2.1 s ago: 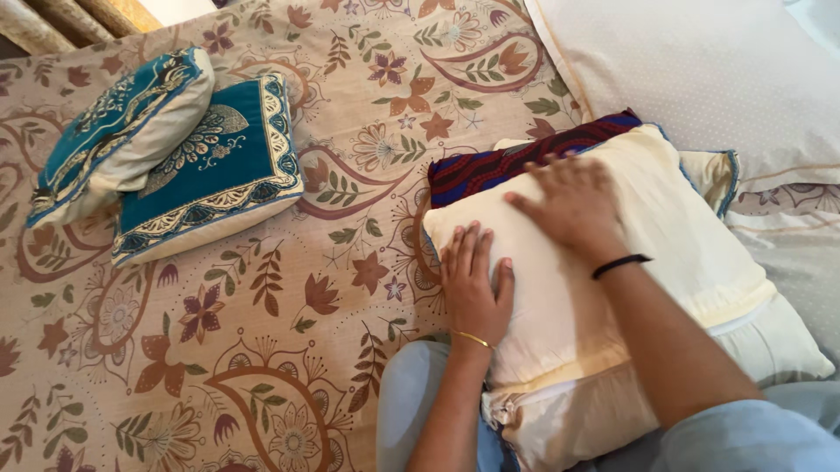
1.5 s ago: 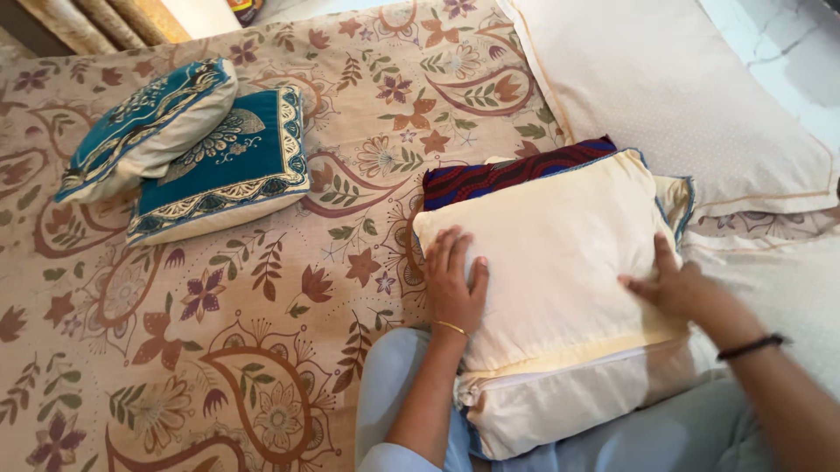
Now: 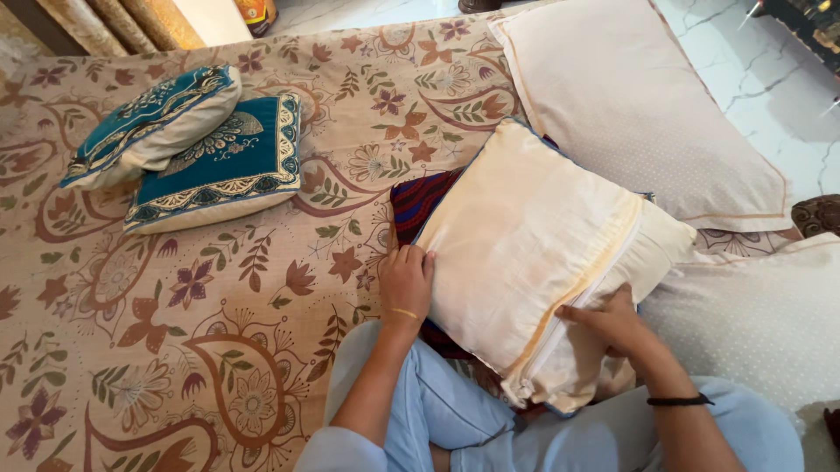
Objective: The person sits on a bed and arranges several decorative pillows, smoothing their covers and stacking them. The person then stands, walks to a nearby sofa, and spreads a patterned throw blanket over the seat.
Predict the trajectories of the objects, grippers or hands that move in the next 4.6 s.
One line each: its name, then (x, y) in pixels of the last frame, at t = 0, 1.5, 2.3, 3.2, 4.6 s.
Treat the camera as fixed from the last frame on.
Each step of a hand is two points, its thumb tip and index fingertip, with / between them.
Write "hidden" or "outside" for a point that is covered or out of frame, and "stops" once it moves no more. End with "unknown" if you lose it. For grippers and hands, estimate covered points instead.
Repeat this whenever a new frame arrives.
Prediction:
teal and gold cushion with cream back: (545, 262) (534, 261) (526, 276) (523, 215) (274, 270)
maroon and blue wavy-patterned cushion: (417, 203) (417, 203) (417, 203) hidden (509, 241)
left hand: (434, 253)/(423, 261) (502, 283)/(463, 234) (504, 286)/(468, 235) (458, 224)/(431, 195) (363, 292)/(363, 270)
right hand: (561, 307)/(612, 292) (472, 254)/(463, 223) (564, 220)/(586, 193) (631, 219)/(630, 211) (555, 281)/(596, 242)

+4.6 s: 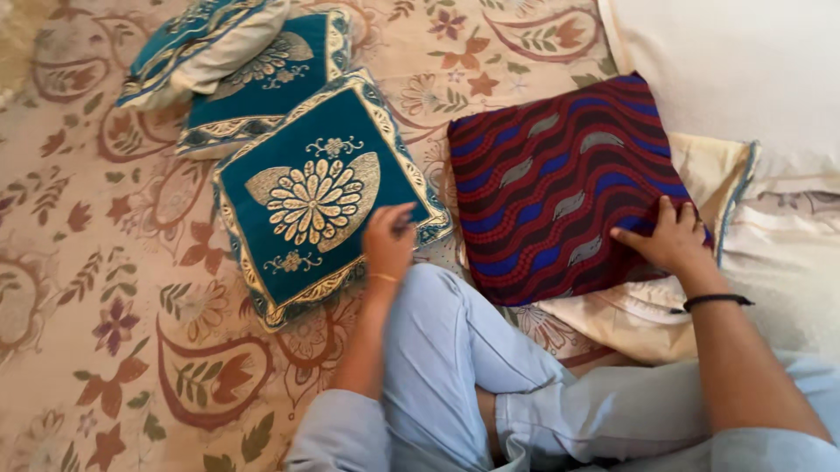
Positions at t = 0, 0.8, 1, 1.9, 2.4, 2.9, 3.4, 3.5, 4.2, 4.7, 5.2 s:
maroon and blue wavy-patterned cushion: (571, 187) (570, 243) (573, 249) (650, 259) (643, 249) (707, 221) (681, 248) (642, 249) (548, 294) (642, 270) (621, 298)
cream-backed teal zippered cushion cover: (656, 262) (656, 262) (656, 262) (656, 262) (541, 220) (541, 218) (526, 201) (497, 185) (585, 177) (578, 180) (597, 164)
left hand: (410, 228)/(412, 205) (490, 261)/(509, 226) (491, 290)/(524, 246) (618, 294)/(606, 241) (494, 210)/(478, 191) (461, 190)/(449, 179) (518, 237)/(520, 233) (511, 224)/(512, 220) (523, 141)/(540, 141) (489, 168)/(496, 165) (494, 220)/(493, 208)
right hand: (615, 236)/(670, 197) (629, 214)/(668, 223) (651, 188)/(636, 211) (607, 216)/(651, 201) (656, 207)/(679, 186) (751, 187)/(759, 150) (726, 230)/(732, 177) (677, 241)/(674, 185) (538, 279)/(544, 223) (645, 220)/(679, 205) (521, 244)/(519, 197)

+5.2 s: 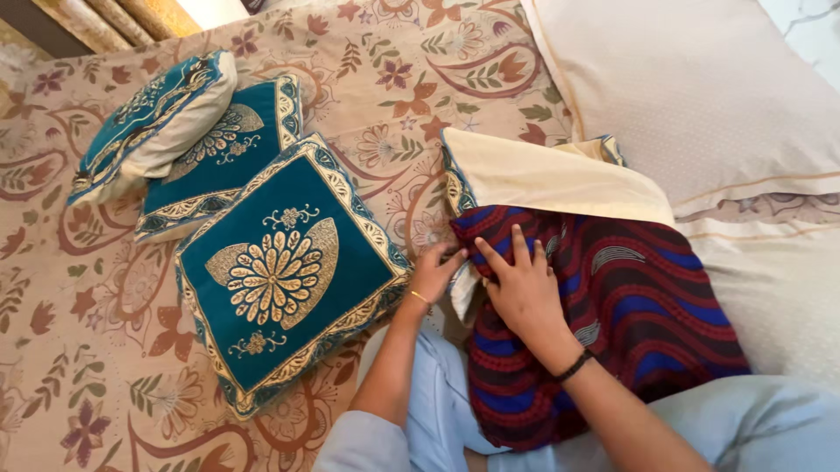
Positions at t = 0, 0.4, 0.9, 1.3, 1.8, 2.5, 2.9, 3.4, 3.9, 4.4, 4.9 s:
maroon and blue wavy-patterned cushion: (597, 321) (603, 311) (602, 312) (597, 317) (575, 303) (545, 307) (553, 303) (548, 301) (637, 313) (625, 336) (623, 325)
cream-backed teal zippered cushion cover: (551, 186) (539, 178) (537, 177) (537, 182) (558, 182) (549, 197) (552, 194) (544, 197) (561, 207) (525, 218) (530, 214)
left hand: (462, 256)/(459, 243) (472, 245)/(456, 229) (476, 264)/(479, 234) (450, 244)/(453, 233) (463, 252)/(462, 251) (432, 249)/(431, 241) (435, 257)/(432, 249) (455, 262)/(428, 255) (523, 335)/(487, 325) (591, 240)/(610, 210) (538, 255)/(540, 245)
right hand: (489, 283)/(478, 236) (549, 261)/(545, 223) (542, 274)/(537, 232) (502, 276)/(492, 244) (565, 202)/(570, 194) (581, 322)/(577, 264) (649, 241)/(673, 245) (622, 249)/(626, 251) (682, 206)/(696, 208) (604, 265)/(613, 235) (597, 300)/(655, 275)

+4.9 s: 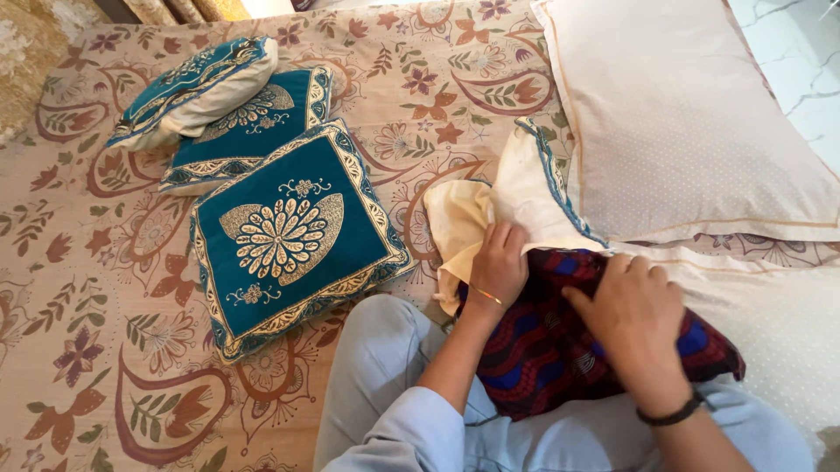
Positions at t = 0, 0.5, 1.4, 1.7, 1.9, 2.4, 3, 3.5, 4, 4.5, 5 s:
maroon and blue wavy-patterned cushion: (591, 328) (580, 318) (561, 285) (564, 286) (564, 287) (581, 264) (594, 270) (581, 273) (533, 271) (517, 234) (516, 229)
cream-backed teal zippered cushion cover: (518, 210) (539, 203) (544, 191) (544, 188) (543, 187) (532, 185) (530, 195) (532, 193) (522, 201) (505, 185) (519, 191)
left hand: (521, 247)/(523, 238) (570, 229)/(582, 215) (444, 253)/(455, 242) (441, 256)/(442, 243) (445, 251)/(447, 241) (451, 249)/(453, 242) (459, 284)/(469, 278) (492, 312)/(494, 257) (434, 272)/(430, 240) (499, 261)/(504, 202) (489, 231)/(492, 198)
right hand: (567, 295)/(621, 278) (641, 236)/(631, 246) (535, 342)/(561, 260) (512, 316)/(482, 269) (484, 341)/(445, 300) (521, 275)/(520, 227) (525, 278)/(524, 241) (495, 304)/(496, 261) (592, 264)/(615, 275) (588, 249)/(587, 235) (554, 277)/(565, 241)

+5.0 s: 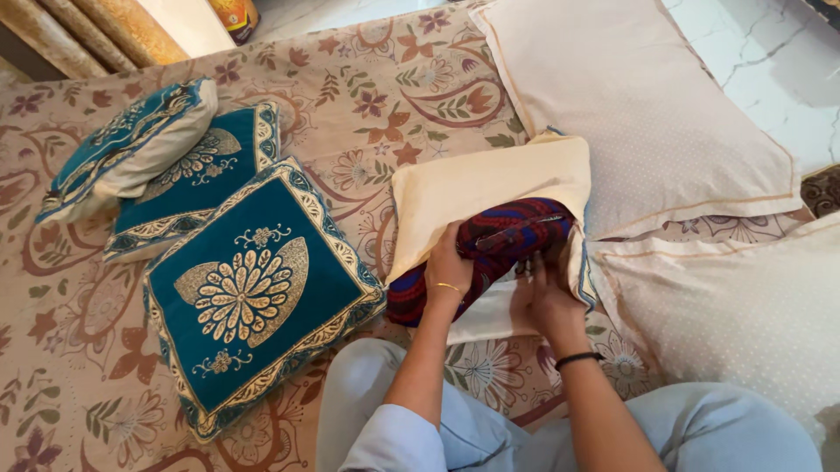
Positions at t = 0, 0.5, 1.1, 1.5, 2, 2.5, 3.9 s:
maroon and blue wavy-patterned cushion: (492, 249) (484, 279) (472, 298) (476, 298) (500, 302) (501, 311) (486, 362)
cream-backed teal zippered cushion cover: (488, 210) (488, 222) (503, 237) (502, 234) (510, 245) (510, 250) (487, 258)
left hand: (465, 255)/(463, 222) (522, 296)/(544, 260) (538, 329)/(541, 328) (477, 365)/(467, 346) (430, 348)/(434, 334) (425, 341)/(428, 332) (397, 278)/(398, 264)
right hand: (537, 291)/(541, 254) (566, 331)/(557, 316) (556, 329)/(555, 311) (554, 307)/(551, 300) (489, 306)/(484, 298) (476, 315)/(460, 289) (564, 345)/(561, 331)

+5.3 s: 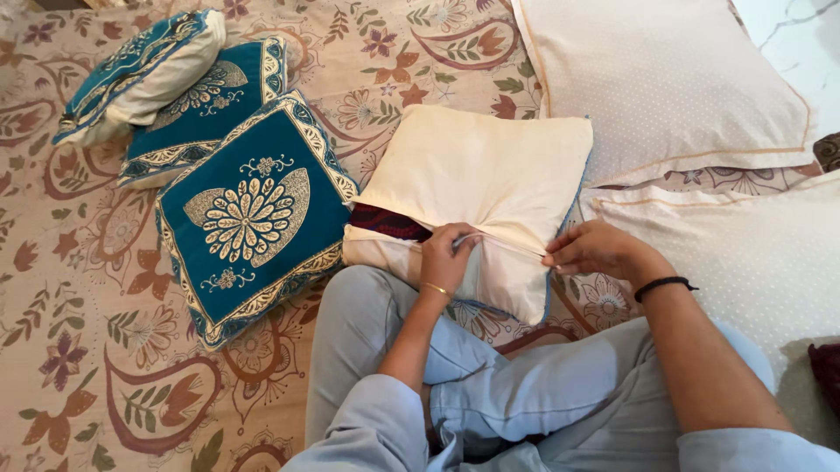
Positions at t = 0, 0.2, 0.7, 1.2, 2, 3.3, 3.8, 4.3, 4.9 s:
cream-backed teal zippered cushion cover: (472, 203) (470, 206) (468, 197) (470, 206) (470, 200) (497, 200) (498, 203) (508, 201) (518, 203)
left hand: (478, 239)/(472, 235) (485, 264)/(495, 250) (540, 248)/(544, 230) (540, 245)/(532, 243) (475, 224)/(472, 224) (488, 245)/(479, 247) (427, 241)/(419, 242) (399, 235)/(391, 241) (434, 226)/(409, 220)
right hand: (554, 261)/(551, 256) (557, 266)/(555, 263) (554, 245)/(564, 237) (566, 276)/(555, 255) (546, 237)/(550, 227) (528, 243)/(531, 242) (530, 239)/(537, 235) (566, 217)/(574, 215) (581, 221)/(595, 230)

